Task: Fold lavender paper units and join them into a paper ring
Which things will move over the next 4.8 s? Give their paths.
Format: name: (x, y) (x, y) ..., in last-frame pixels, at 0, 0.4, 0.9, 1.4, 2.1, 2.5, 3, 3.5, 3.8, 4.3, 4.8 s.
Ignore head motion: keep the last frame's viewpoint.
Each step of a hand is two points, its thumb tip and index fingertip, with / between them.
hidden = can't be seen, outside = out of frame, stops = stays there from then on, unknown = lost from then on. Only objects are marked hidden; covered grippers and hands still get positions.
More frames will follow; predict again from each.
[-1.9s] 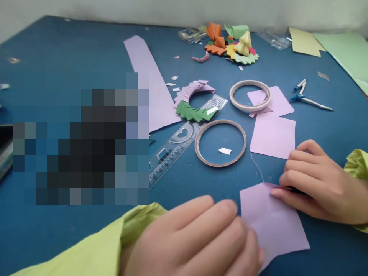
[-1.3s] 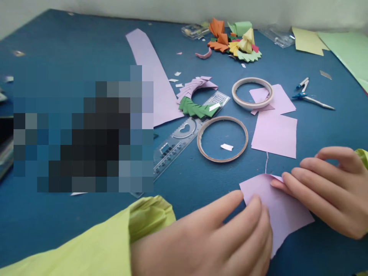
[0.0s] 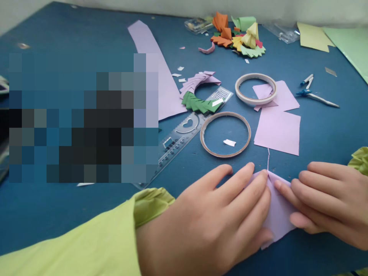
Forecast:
left hand: (272, 226)/(271, 193) (271, 223)/(270, 195) (269, 221)/(277, 198) (264, 220)/(276, 199) (250, 185)/(240, 199) (247, 186)/(224, 216) (248, 187)/(237, 204) (248, 225)/(267, 199) (261, 213)/(267, 195) (258, 222)/(266, 205) (265, 223)/(266, 206)
right hand: (291, 218)/(277, 198) (292, 217)/(277, 200) (292, 217)/(280, 201) (282, 204)/(266, 175) (293, 230)/(311, 216) (284, 205)/(284, 197) (287, 217)/(280, 200) (291, 220)/(280, 199) (293, 219)/(280, 199) (293, 221)/(281, 201) (292, 218)/(278, 198)

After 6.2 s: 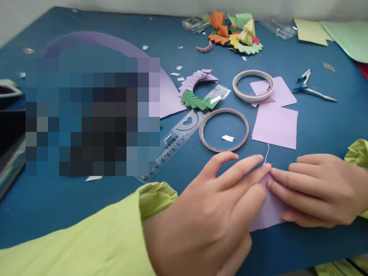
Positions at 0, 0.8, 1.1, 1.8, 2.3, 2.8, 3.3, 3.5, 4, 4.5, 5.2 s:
lavender paper square folded into a triangle: (274, 199) (272, 200) (269, 194) (269, 188) (269, 188) (271, 188) (269, 188) (270, 187) (268, 189) (268, 190) (267, 187)
left hand: (250, 218)/(269, 193) (255, 207)/(263, 201) (272, 228)/(252, 210) (255, 198)/(252, 203) (254, 233)/(262, 215) (256, 224)/(256, 221) (240, 211)/(257, 206) (238, 205)/(234, 226) (241, 208)/(257, 202) (247, 217)/(261, 200) (246, 208)/(235, 226)
right hand: (285, 211)/(270, 190) (293, 231)/(273, 190) (291, 204)/(285, 200) (287, 200)/(288, 197) (291, 217)/(291, 203) (286, 218)/(299, 210) (295, 243)/(276, 220) (283, 247)/(255, 211) outside/(287, 217) (301, 263)/(290, 216) (291, 200)/(285, 201)

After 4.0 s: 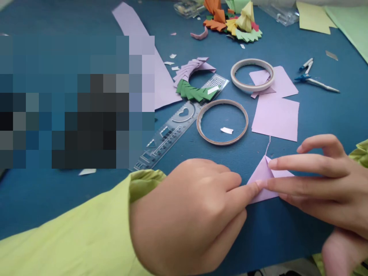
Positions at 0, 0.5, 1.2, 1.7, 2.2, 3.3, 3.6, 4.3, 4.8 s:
left hand: (241, 200)/(257, 194) (247, 209)/(261, 193) (245, 200)/(235, 218) (240, 192)/(235, 217) (240, 188)/(233, 212) (254, 217)/(267, 191) (252, 220)/(270, 191) (247, 213)/(261, 196) (247, 222)/(244, 208)
right hand: (310, 275)/(287, 208) (302, 253)/(290, 207) (292, 192)/(286, 193) (288, 186)/(285, 187) (286, 181)/(291, 181) (287, 185)/(278, 187) (285, 183)/(277, 183) (296, 200)/(284, 206) (296, 198)/(306, 204)

